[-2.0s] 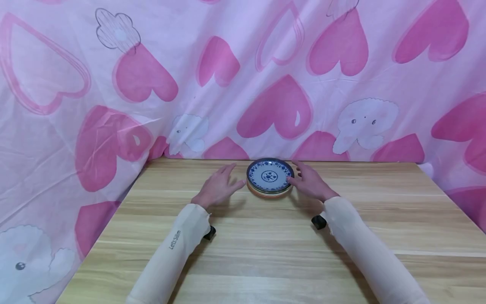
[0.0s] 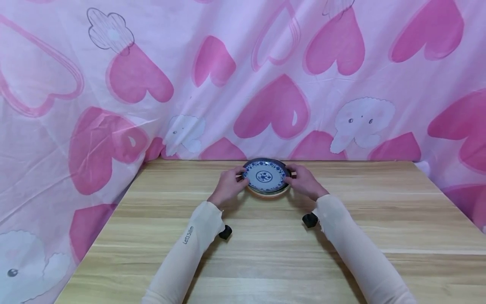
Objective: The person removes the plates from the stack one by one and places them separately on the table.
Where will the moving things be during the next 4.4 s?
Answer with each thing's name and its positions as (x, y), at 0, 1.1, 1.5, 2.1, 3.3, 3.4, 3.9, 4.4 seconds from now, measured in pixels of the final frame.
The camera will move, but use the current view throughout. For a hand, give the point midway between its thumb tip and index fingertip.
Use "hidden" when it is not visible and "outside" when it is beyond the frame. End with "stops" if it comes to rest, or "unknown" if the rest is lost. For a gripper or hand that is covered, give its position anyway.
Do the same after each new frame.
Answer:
blue and white patterned plate: (264, 176) (255, 175) (250, 175) (234, 176) (218, 184) stops
left hand: (248, 175) (238, 173) (233, 175) (216, 176) (199, 182) stops

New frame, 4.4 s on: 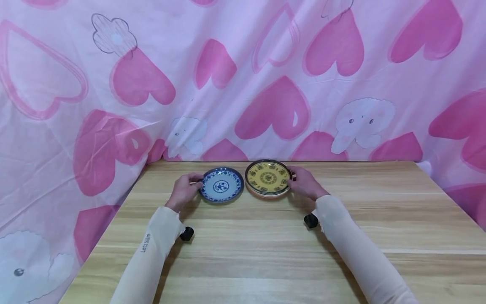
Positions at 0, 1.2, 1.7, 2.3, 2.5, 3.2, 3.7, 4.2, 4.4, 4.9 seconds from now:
yellow plate with dark rim: (268, 177) (268, 177) (268, 177) (268, 177) (268, 175) (262, 176) (261, 176) (253, 179) (250, 180) (246, 184)
left hand: (201, 180) (215, 170) (233, 170) (247, 175) (248, 176) (247, 179) (245, 178) (239, 179) (236, 180) (230, 180)

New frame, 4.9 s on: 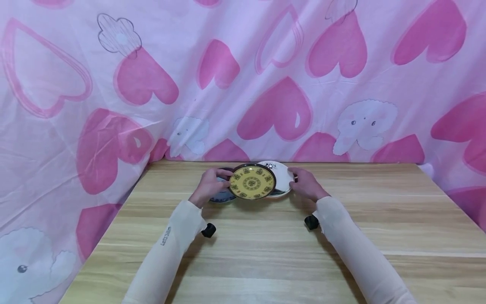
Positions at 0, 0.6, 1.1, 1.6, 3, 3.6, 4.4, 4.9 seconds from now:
yellow plate with dark rim: (252, 182) (247, 186) (242, 195) (237, 206) (223, 231) stops
left hand: (232, 180) (227, 183) (222, 190) (218, 197) (209, 214) (207, 214) (210, 198) (230, 181)

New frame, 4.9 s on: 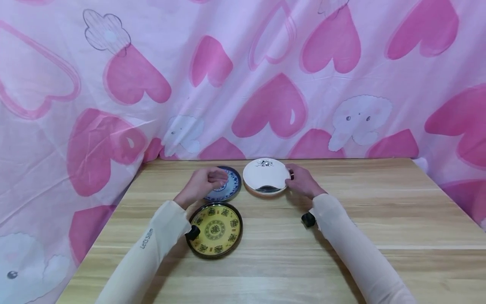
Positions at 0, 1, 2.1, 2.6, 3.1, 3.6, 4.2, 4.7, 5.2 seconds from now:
white plate with black patch and branch motif: (266, 175) (266, 175) (265, 176) (264, 175) (261, 176) (261, 184) (265, 204) (268, 218) (270, 225)
left hand: (226, 180) (243, 176) (247, 178) (245, 177) (242, 175) (242, 179) (250, 189) (255, 198) (258, 205)

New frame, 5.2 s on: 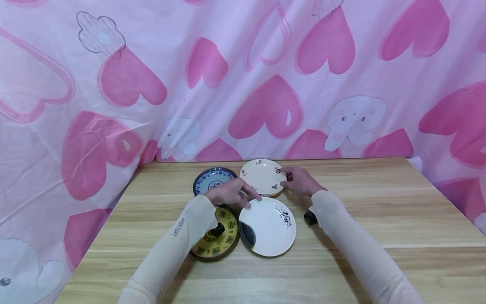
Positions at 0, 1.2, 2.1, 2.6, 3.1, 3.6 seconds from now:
left hand: (255, 206) (255, 202) (245, 179) (244, 182) (246, 186) (246, 187)

